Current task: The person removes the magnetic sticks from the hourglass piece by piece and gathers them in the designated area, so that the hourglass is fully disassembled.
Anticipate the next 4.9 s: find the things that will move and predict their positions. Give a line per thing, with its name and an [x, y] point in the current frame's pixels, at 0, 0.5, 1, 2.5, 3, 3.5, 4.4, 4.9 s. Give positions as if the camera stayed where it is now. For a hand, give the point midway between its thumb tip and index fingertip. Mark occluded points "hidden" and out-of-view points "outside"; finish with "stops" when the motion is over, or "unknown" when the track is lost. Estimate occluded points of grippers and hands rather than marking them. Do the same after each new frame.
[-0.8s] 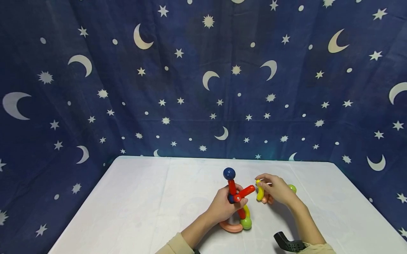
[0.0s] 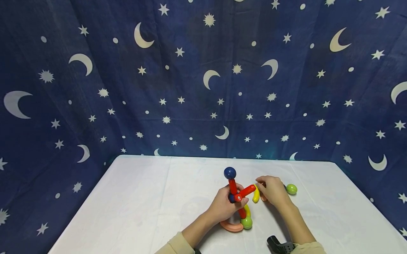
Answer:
dark blue magnetic ball: [230, 173] [230, 173] [230, 173] [233, 175] [235, 173] [272, 166] [304, 190] [303, 189]
right hand: [259, 184] [254, 195] [256, 183] [231, 178] [233, 176] [271, 168] [306, 190] [307, 188]

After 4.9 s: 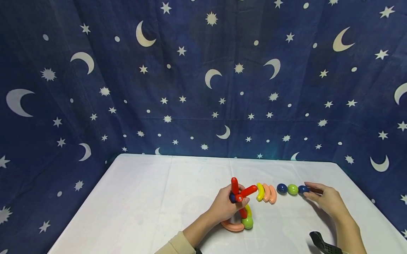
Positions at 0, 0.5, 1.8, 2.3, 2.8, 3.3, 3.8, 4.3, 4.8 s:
red straight magnetic stick: [249, 191] [249, 191] [248, 192] [252, 193] [292, 187] [293, 209] [288, 209] stops
right hand: [308, 189] [268, 179] [244, 199] [248, 196] [288, 192] [290, 205] stops

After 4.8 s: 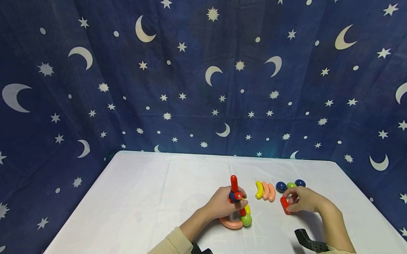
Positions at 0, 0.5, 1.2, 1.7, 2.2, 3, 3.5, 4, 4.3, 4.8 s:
red straight magnetic stick: [234, 183] [234, 183] [235, 184] [237, 184] [244, 181] [292, 201] [295, 208] [293, 208] stops
right hand: [288, 206] [262, 183] [235, 186] [236, 189] [244, 187] [294, 203] [296, 209] [297, 211] [297, 210] [289, 201]

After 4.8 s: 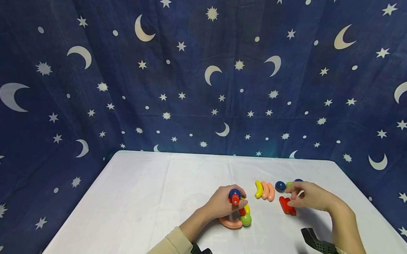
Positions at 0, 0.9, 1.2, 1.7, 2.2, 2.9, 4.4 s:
red straight magnetic stick: [235, 200] [235, 200] [234, 198] [274, 187] [300, 202] [297, 207] [296, 207]
right hand: [288, 201] [235, 203] [236, 205] [271, 193] [301, 204] [298, 207] [234, 201]

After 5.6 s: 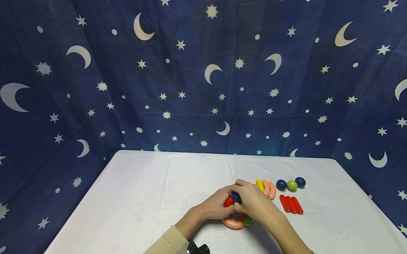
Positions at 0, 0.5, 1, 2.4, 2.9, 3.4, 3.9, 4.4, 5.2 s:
dark blue magnetic ball: [236, 196] [238, 196] [256, 184] [305, 191] stops
red straight magnetic stick: [243, 209] [243, 209] [243, 209] [243, 209] [243, 209] [243, 209] [242, 207] [242, 206] [295, 193]
right hand: [233, 200] [234, 201] [252, 188] [308, 192] [309, 191] [259, 204] [245, 216] [247, 217] [295, 200]

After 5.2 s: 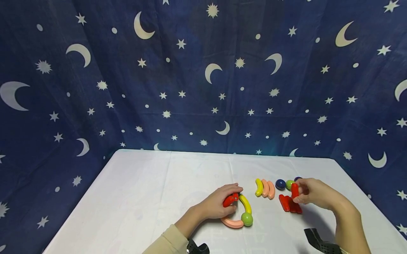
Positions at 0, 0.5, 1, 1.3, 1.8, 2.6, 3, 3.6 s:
red straight magnetic stick: [295, 193] [306, 204] [302, 203] stops
red straight magnetic stick: [236, 196] [236, 196] [236, 196] [236, 196] [236, 196] [235, 197] [234, 194] [251, 185]
right hand: [295, 199] [309, 213] [306, 212] [305, 212] [302, 204] [235, 200] [233, 198] [247, 191]

